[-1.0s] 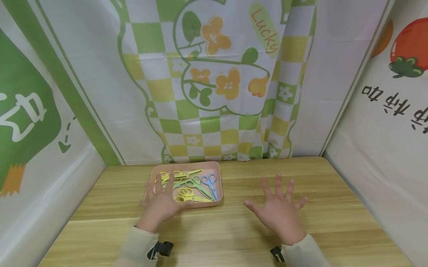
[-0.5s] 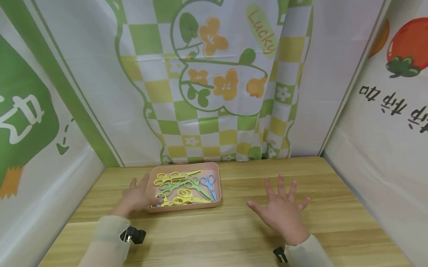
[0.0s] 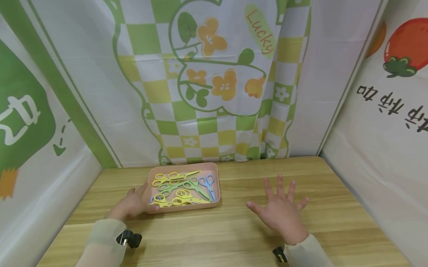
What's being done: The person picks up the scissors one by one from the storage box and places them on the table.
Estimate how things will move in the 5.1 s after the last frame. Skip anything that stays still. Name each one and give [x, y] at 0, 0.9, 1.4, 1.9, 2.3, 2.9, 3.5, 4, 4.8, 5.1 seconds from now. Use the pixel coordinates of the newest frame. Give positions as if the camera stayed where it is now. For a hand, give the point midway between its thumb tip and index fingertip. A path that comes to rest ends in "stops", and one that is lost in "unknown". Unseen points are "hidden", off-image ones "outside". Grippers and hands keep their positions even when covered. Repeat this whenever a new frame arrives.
pink storage tray: [183, 187] [183, 187] [190, 189] [194, 190] stops
left hand: [150, 192] [150, 194] [155, 195] [159, 196] stops
right hand: [250, 187] [248, 189] [248, 190] [247, 190] [241, 182] [224, 173] [215, 179] [215, 186] [216, 181] [217, 181]

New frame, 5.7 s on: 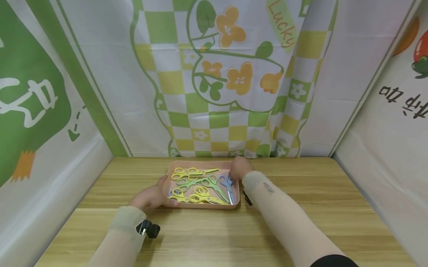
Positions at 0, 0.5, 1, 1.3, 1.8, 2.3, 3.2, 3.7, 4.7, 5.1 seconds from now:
blue scissors: [229, 187] [228, 180] [234, 175] [245, 177] [257, 185] [261, 186] [268, 189] [275, 192] [281, 194] [301, 198]
right hand: [227, 175] [229, 168] [237, 166] [249, 168] [261, 172] unknown

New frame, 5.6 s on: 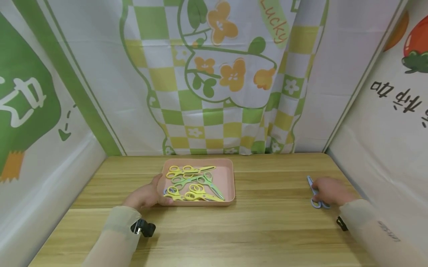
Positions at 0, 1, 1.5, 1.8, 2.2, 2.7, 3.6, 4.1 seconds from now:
yellow scissors: [202, 193] [202, 193] [202, 193] [202, 193] [202, 193] [203, 193] [206, 183] [205, 180]
right hand: [304, 193] [309, 185] [261, 175] [225, 184] [200, 199] [201, 203] [199, 194] [201, 189]

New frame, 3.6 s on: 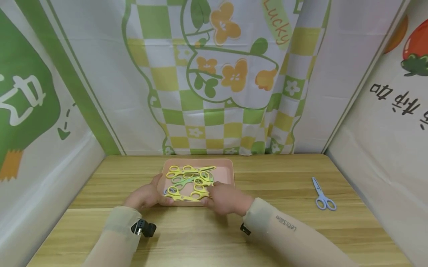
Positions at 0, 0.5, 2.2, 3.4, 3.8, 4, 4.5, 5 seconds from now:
yellow scissors: [207, 183] [205, 180] hidden [208, 184] [214, 180] [219, 180] [242, 184] [257, 193]

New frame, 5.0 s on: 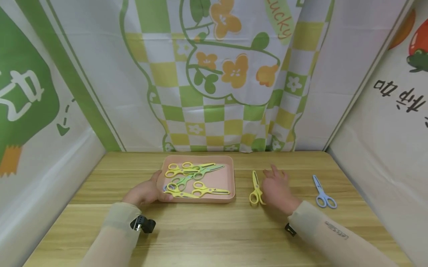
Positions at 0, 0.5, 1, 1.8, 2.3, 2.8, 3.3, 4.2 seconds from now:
yellow scissors: [257, 190] [259, 194] [262, 192] [297, 192] [301, 191] stops
right hand: [260, 194] [257, 197] [259, 199] [291, 191] [295, 191] [294, 189] [246, 179] [200, 191]

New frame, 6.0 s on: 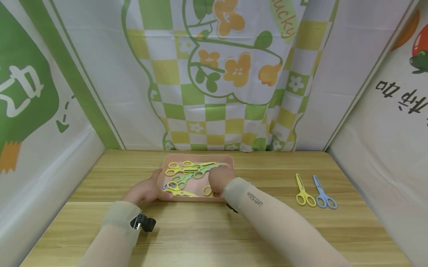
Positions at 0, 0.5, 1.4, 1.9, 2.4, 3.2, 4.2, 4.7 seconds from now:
yellow scissors: [211, 187] [213, 186] [220, 175] [235, 173] [247, 185] [248, 188] [279, 191] [281, 190]
right hand: [213, 188] [215, 187] [225, 179] [238, 179] [250, 188] [241, 200] [270, 191] [272, 190]

